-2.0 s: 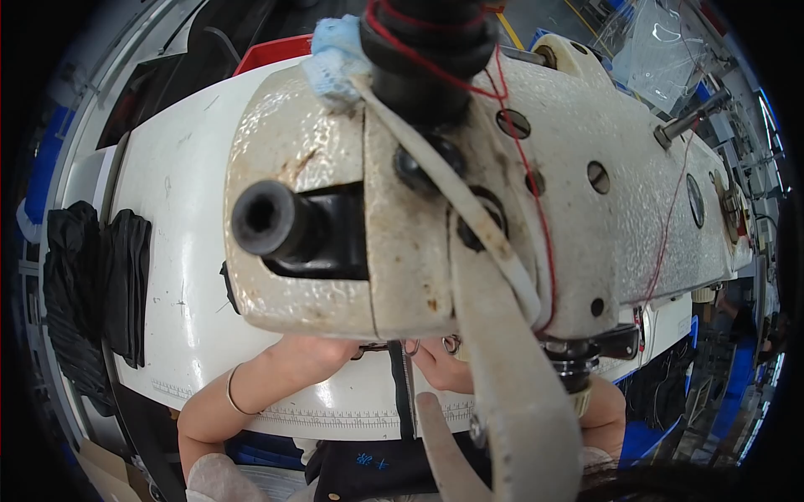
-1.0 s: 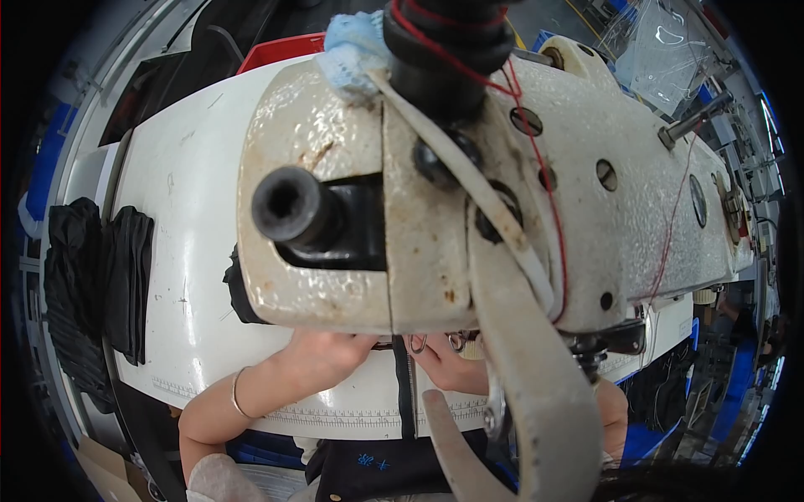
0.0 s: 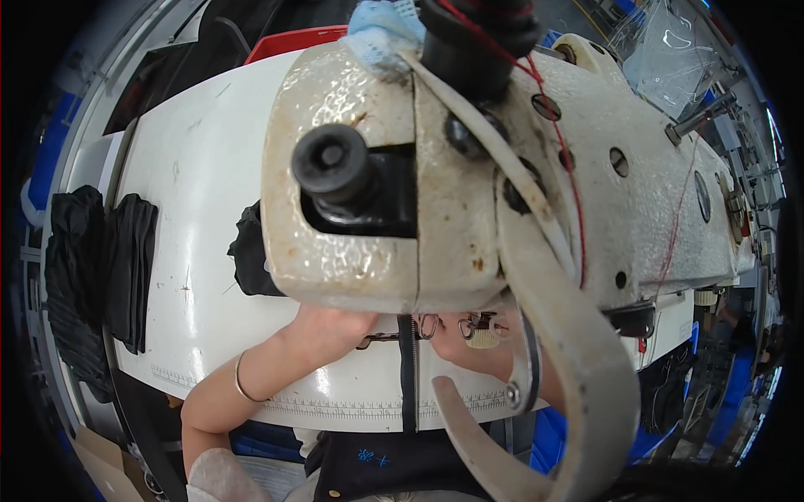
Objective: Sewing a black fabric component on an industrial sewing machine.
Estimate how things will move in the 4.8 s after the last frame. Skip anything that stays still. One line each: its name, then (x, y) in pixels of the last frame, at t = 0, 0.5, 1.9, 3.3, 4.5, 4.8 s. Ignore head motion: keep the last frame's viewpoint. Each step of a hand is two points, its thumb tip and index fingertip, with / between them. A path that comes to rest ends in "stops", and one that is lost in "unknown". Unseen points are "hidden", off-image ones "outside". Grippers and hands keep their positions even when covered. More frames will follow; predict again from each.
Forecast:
black fabric pouch with white label: (253, 254) (274, 242) (291, 326) (321, 282) (321, 318) (314, 311)
black zipper strip: (408, 370) (408, 355) (406, 382) (406, 358) (404, 339) (401, 337)
left hand: (369, 310)/(389, 287) (372, 322)/(378, 292) (374, 353)/(391, 331) (378, 384)/(358, 389) (316, 379)/(313, 366) (319, 303)/(315, 291)
right hand: (425, 316)/(420, 302) (461, 307)/(458, 300) (428, 368)/(417, 348) (399, 460)/(388, 396) (427, 427)/(415, 413) (426, 430)/(417, 413)

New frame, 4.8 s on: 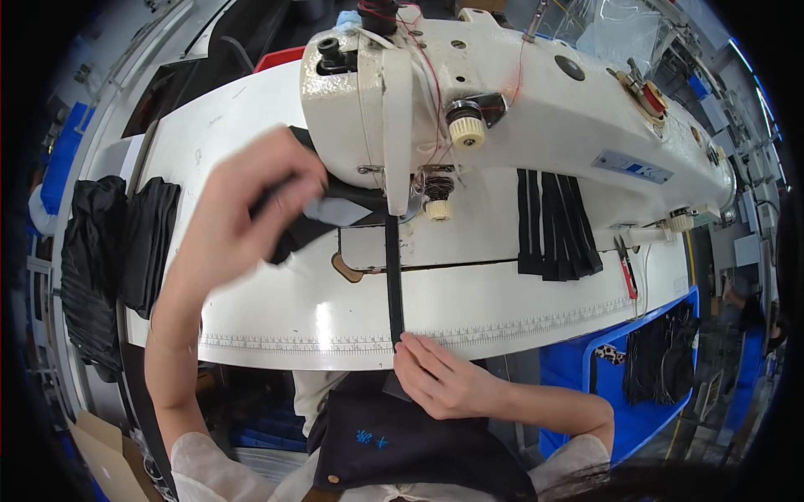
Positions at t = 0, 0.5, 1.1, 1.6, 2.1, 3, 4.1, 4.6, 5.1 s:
black fabric pouch with white label: (314, 213) (336, 260) (312, 230) (335, 267) (336, 269) (338, 268) hidden hidden hidden
left hand: (318, 205)/(316, 199) (366, 363)/(385, 340) (293, 294)/(298, 281) (369, 364)/(381, 346) (378, 365)/(390, 343) (374, 366)/(394, 345) (356, 280)/(371, 260) (355, 278)/(382, 257) (360, 270)/(386, 249)
right hand: (421, 378)/(410, 357) (423, 386)/(411, 363) (422, 386)/(409, 362) (422, 390)/(412, 366) (423, 391)/(414, 367) (425, 392)/(414, 367) (422, 305)/(410, 287) (422, 300)/(408, 281) (418, 303)/(403, 282)

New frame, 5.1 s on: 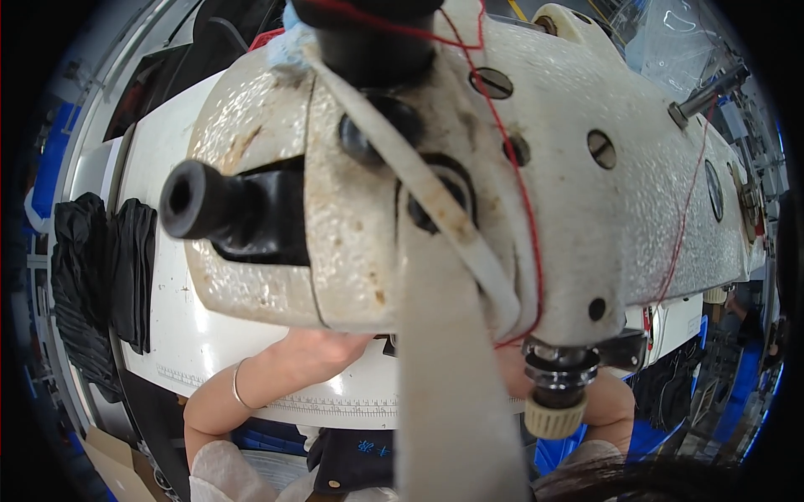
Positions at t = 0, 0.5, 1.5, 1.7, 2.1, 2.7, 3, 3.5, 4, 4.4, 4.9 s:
black fabric pouch with white label: hidden (374, 327) (394, 319) (280, 265) (273, 177) (257, 314) (236, 308) (253, 303) (279, 362) (276, 372) (267, 363)
black zipper strip: hidden hidden (447, 364) (433, 341) (459, 387) (343, 437) (359, 421) (352, 403) (378, 410) (367, 405) (354, 398)
left hand: (357, 321)/(386, 301) (355, 318)/(377, 294) (346, 327)/(380, 296) (347, 326)/(382, 293) (357, 278)/(370, 259) (327, 375)/(337, 366) (275, 336)/(277, 323) (296, 351)/(281, 315) (359, 352)/(362, 275) (352, 344)/(360, 279) (332, 301)/(336, 278)
right hand: (421, 353)/(405, 330) (428, 337)/(405, 319) (444, 314)/(431, 293) (433, 321)/(420, 303) (432, 293)/(415, 271) (380, 441)/(374, 431) (327, 358)/(337, 355) (344, 319)/(334, 328) (365, 323)/(367, 331) (364, 320)/(355, 325) (386, 362)/(360, 351)

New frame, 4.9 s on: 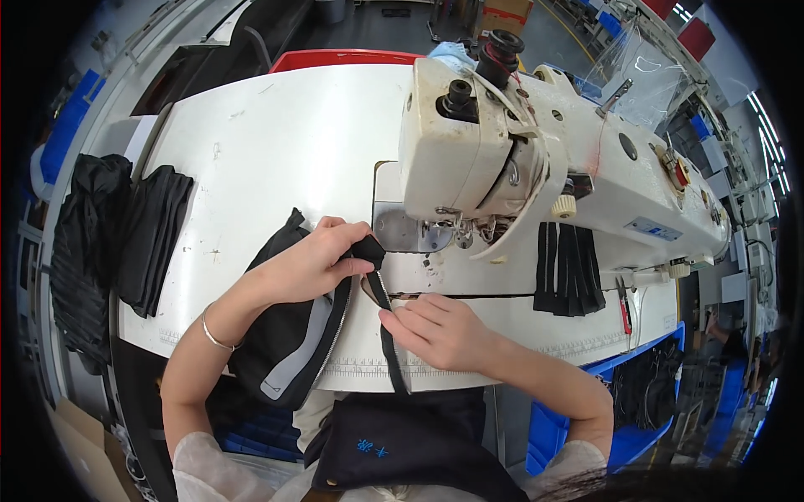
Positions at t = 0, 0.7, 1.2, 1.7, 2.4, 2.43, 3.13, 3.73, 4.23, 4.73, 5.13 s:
black fabric pouch with white label: (291, 324) (330, 294) (352, 285) (311, 219) (311, 209) (311, 209) (309, 211) (323, 233) (314, 213) (304, 226) (280, 214)
black zipper strip: (388, 339) (414, 322) (413, 325) (430, 357) (430, 357) (430, 357) (430, 357) (430, 357) (430, 357) (420, 306) (405, 323)
left hand: (363, 270)/(369, 251) (395, 223)/(404, 192) (381, 251)/(385, 212) (251, 215)/(271, 187) (346, 264)/(340, 242) (345, 263)/(339, 243) (334, 267)/(319, 249) (307, 237)/(312, 225) (342, 246)/(342, 233) (391, 263)/(396, 248) (367, 270)/(387, 251)
right hand: (406, 328)/(386, 313) (455, 272)/(435, 264) (436, 319)/(423, 286) (374, 297)/(366, 275) (376, 261)/(367, 243) (379, 260)/(370, 243) (377, 263)/(374, 248) (369, 259)/(372, 246) (380, 295)/(377, 274) (415, 388)/(392, 342) (418, 296)/(403, 275)

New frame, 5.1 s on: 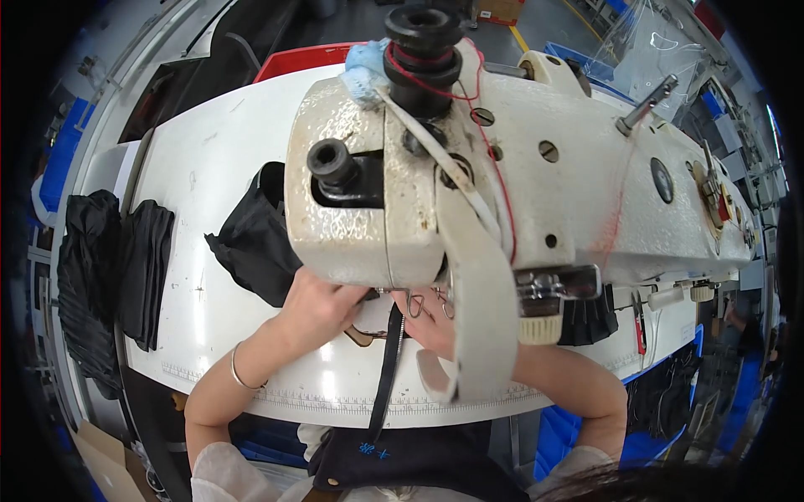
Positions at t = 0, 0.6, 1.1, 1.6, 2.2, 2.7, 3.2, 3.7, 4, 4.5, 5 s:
black fabric pouch with white label: (258, 245) (265, 253) (266, 263) (249, 281) (261, 306) (263, 309) (255, 283) (258, 269) (264, 262) (269, 256) (262, 251)
left hand: (354, 298)/(373, 279) (356, 321)/(375, 295) (361, 325)/(379, 297) (353, 321)/(379, 299) (365, 326)/(379, 302) (373, 329)/(391, 303) (373, 325)/(389, 304) (368, 320)/(385, 301) (361, 327)/(383, 297) (362, 321)/(386, 294) (363, 311)/(377, 290)
right hand: (413, 320)/(395, 300) (418, 326)/(411, 304) (429, 322)/(401, 299) (430, 339)/(423, 334) (432, 341)/(417, 329) (428, 344)/(416, 332) (429, 337)/(424, 327) (427, 336)/(416, 325) (430, 341)/(419, 331) (422, 343)/(404, 322) (422, 337)/(408, 321)

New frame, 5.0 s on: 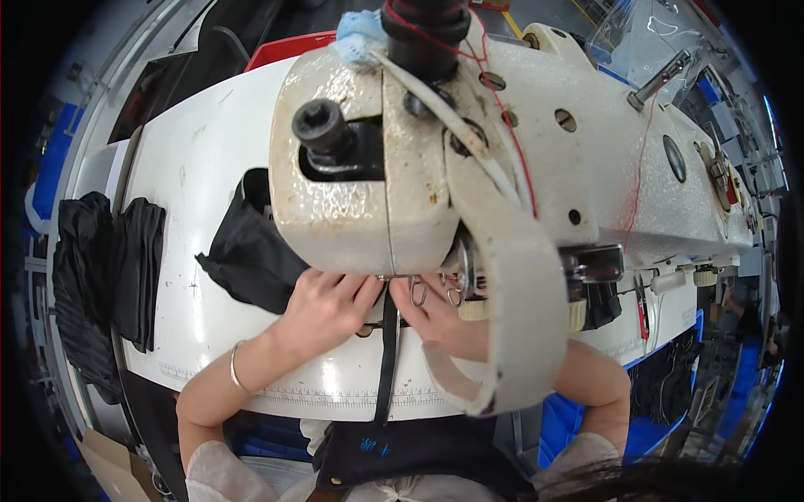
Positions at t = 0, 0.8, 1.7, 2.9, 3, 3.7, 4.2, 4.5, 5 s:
black fabric pouch with white label: (251, 248) (237, 246) (258, 241) (258, 231) (271, 254) (272, 307) (274, 320) (262, 298) (348, 314)
black zipper strip: (388, 358) (386, 355) (391, 357) (393, 343) (391, 355) (399, 371) (399, 373) (393, 343) (406, 323)
left hand: (356, 302)/(369, 281) (349, 299)/(362, 281) (368, 312)/(384, 290) (347, 289)/(353, 280) (358, 305)/(368, 288) (365, 336)/(385, 309) (373, 343)/(393, 318) (373, 313)/(391, 293) (364, 411)/(370, 403)
right hand: (417, 326)/(402, 311) (420, 306)/(404, 297) (430, 320)/(407, 291) (439, 316)/(429, 300) (430, 315)/(413, 300) (431, 338)/(427, 332) (423, 343)/(405, 333) (423, 329)/(413, 309) (431, 390)/(415, 375)

